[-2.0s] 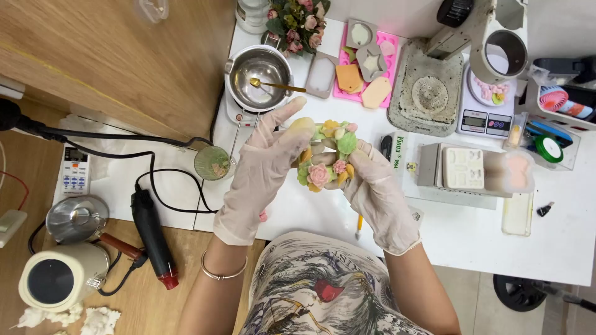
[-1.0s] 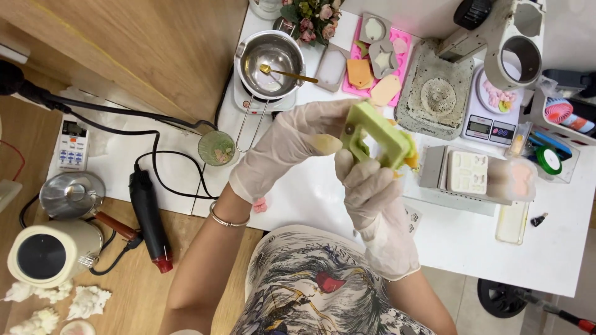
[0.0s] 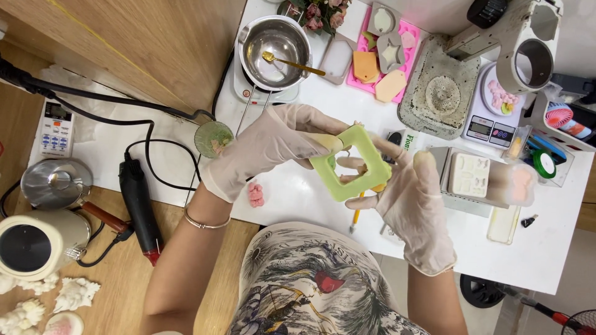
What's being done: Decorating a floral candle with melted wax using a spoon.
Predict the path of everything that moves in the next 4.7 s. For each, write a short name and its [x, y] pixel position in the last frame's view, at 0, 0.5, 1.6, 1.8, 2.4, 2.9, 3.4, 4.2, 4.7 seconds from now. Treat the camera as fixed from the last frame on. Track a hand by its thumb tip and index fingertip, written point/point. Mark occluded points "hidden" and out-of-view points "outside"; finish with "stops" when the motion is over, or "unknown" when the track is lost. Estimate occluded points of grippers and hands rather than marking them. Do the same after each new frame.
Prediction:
green square floral candle: [351, 164] [336, 170] [269, 147] [275, 151] [271, 143] [254, 166] [247, 173] stops
left hand: [334, 145]/[342, 132] [306, 114]/[323, 95] [267, 129]/[260, 116] [273, 132]/[243, 114] [272, 123]/[269, 118] [256, 136]/[241, 125] [249, 152]/[236, 134] stops
right hand: [424, 155]/[367, 141] [361, 176]/[345, 164] [336, 106]/[332, 107] [320, 71]/[333, 72] [330, 66]/[332, 74] [367, 53]/[364, 57] [364, 56]/[362, 55] [360, 49]/[356, 53] [355, 37]/[357, 40]

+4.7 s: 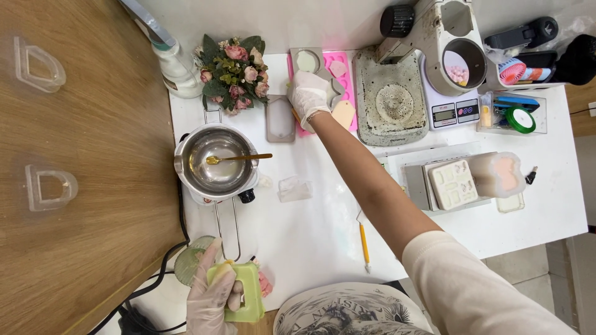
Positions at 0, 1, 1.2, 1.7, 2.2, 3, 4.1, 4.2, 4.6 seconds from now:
green square floral candle: [238, 291] [312, 278] [298, 284] [257, 283] [254, 292] [264, 289] [269, 295] [270, 295] [266, 293]
green wax star: hidden [297, 231] [283, 239] [233, 246] [230, 255] [239, 247] [247, 254] stops
left hand: [232, 275]/[218, 246] [309, 261]/[304, 243] [294, 268]/[289, 249] [244, 265]/[244, 253] [239, 275]/[238, 256] [255, 273]/[247, 251] [255, 277]/[257, 254] stops
right hand: [294, 86]/[297, 87] [314, 231]/[304, 222] [298, 233]/[292, 228] [249, 190]/[243, 184] [241, 204]/[235, 200] [249, 237]/[249, 234] [252, 230]/[248, 231] [250, 240]/[248, 238] [251, 242]/[255, 239]

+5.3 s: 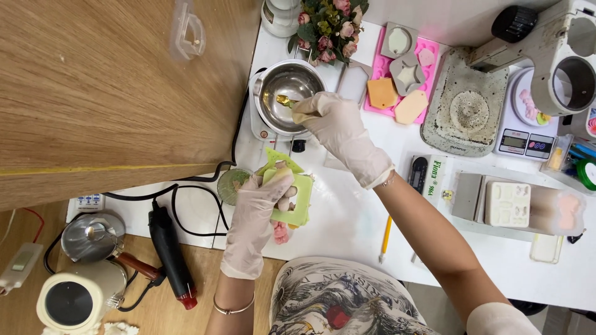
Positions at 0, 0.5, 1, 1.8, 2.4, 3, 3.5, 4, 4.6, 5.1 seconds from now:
green square floral candle: [291, 197] [324, 203] [371, 186] [307, 207] [303, 194] [308, 197] stops
long gold spoon: [294, 102] [294, 102] [294, 102] [294, 102] [315, 92] [316, 98] [321, 92] [323, 107] [333, 99] [335, 101]
green wax star: [278, 162] [319, 162] [394, 118] [415, 75] stops
steel melting pot with wire handle: [291, 96] [291, 96] [291, 96] [291, 96] [297, 98] [298, 96] [302, 97] [307, 98] stops
left hand: [286, 172]/[289, 170] [324, 180]/[324, 172] [374, 167]/[372, 157] [306, 187]/[311, 179] [300, 176]/[301, 172] [309, 182]/[301, 172] [311, 182]/[299, 171] [315, 184]/[300, 171] stops
right hand: [297, 118]/[297, 109] [338, 175]/[330, 172] [410, 133]/[401, 130] [351, 109]/[361, 89] [339, 76]/[327, 81] [335, 84]/[324, 92] [336, 87]/[328, 88] [347, 88]/[336, 95] [361, 78]/[349, 86] [364, 76]/[356, 87]

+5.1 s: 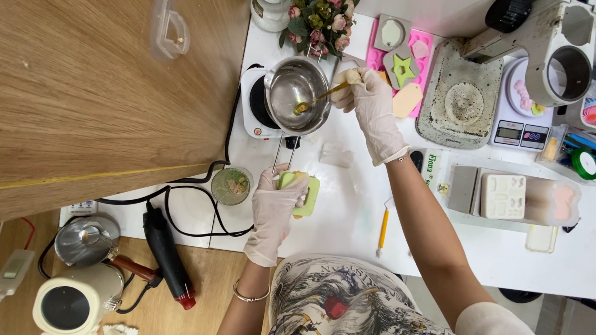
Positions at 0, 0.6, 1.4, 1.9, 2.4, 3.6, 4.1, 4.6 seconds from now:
green square floral candle: [300, 194] [290, 188] [278, 187] [281, 183] [282, 181] [282, 181] [281, 179] [271, 185]
long gold spoon: [323, 96] [325, 98] [336, 145] [323, 148] [325, 146] [393, 121] [394, 111] [315, 80]
steel melting pot with wire handle: [298, 96] [281, 91] stops
left hand: [307, 180]/[289, 167] [291, 173]/[282, 162] [264, 165]/[255, 143] [264, 161]/[254, 139] [266, 160]/[256, 141] [261, 157]/[266, 149] [272, 162]/[265, 149] [225, 159]/[259, 148]
right hand: [351, 69]/[343, 81] [363, 72]/[345, 84] [393, 107]/[370, 121] [385, 114]/[367, 122] [372, 119]/[356, 123] [498, 196]/[440, 103] [478, 93]/[436, 102] [343, 59]/[328, 63]

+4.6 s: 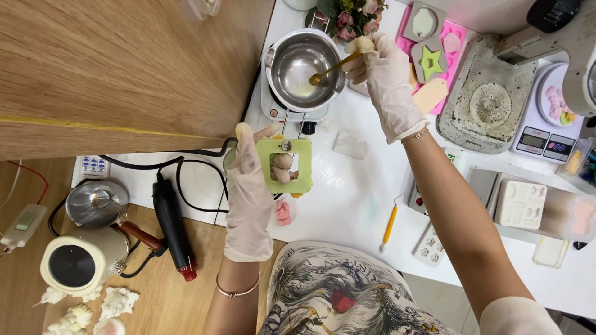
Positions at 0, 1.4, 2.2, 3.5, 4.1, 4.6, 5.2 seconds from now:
green square floral candle: [285, 166] [307, 170] [307, 176] [288, 167] [296, 162] [302, 170] [303, 173]
long gold spoon: [337, 66] [359, 81] [360, 101] [335, 69] [363, 58] [370, 86] [380, 87]
left hand: [242, 133]/[276, 128] [289, 122]/[304, 112] [288, 125]/[305, 124] [267, 115]/[280, 125] [278, 108]/[289, 108] [282, 113]/[295, 110] [283, 118]/[298, 112]
right hand: [369, 46]/[354, 49] outside/[391, 30] [451, 19]/[411, 54] [364, 33]/[353, 50] outside/[415, 26] [455, 28]/[428, 59] [470, 20]/[441, 60]

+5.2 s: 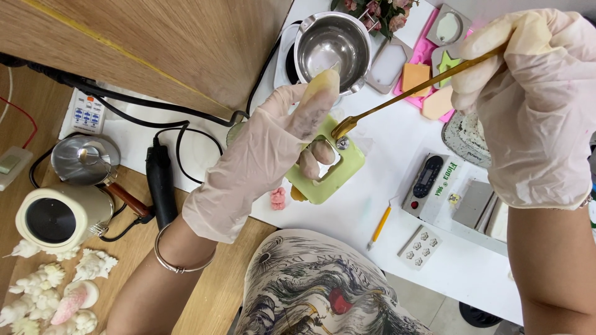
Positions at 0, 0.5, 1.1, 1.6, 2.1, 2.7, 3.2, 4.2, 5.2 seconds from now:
green square floral candle: [327, 163] [328, 163] [328, 163] [335, 163] [343, 144] [321, 130] [326, 107] [341, 60] [347, 58]
long gold spoon: [417, 88] [419, 92] [418, 93] [382, 69] [378, 69] [379, 57] [356, 81] [420, 58] [421, 54]
left hand: [324, 102]/[328, 102] [327, 99]/[331, 102] [328, 101]/[330, 102] [344, 126]/[308, 75] [365, 171]/[324, 70] [346, 170]/[329, 93] [304, 85]/[286, 31] [329, 14]/outside [337, 17]/outside
right hand: [526, 35]/[485, 71] [532, 46]/[491, 78] [544, 41]/[498, 79] [435, 55]/[411, 63] [426, 60]/[403, 65] [426, 44]/[409, 48] [395, 60]/[378, 71] [512, 28]/[471, 43] [516, 18]/[470, 45]

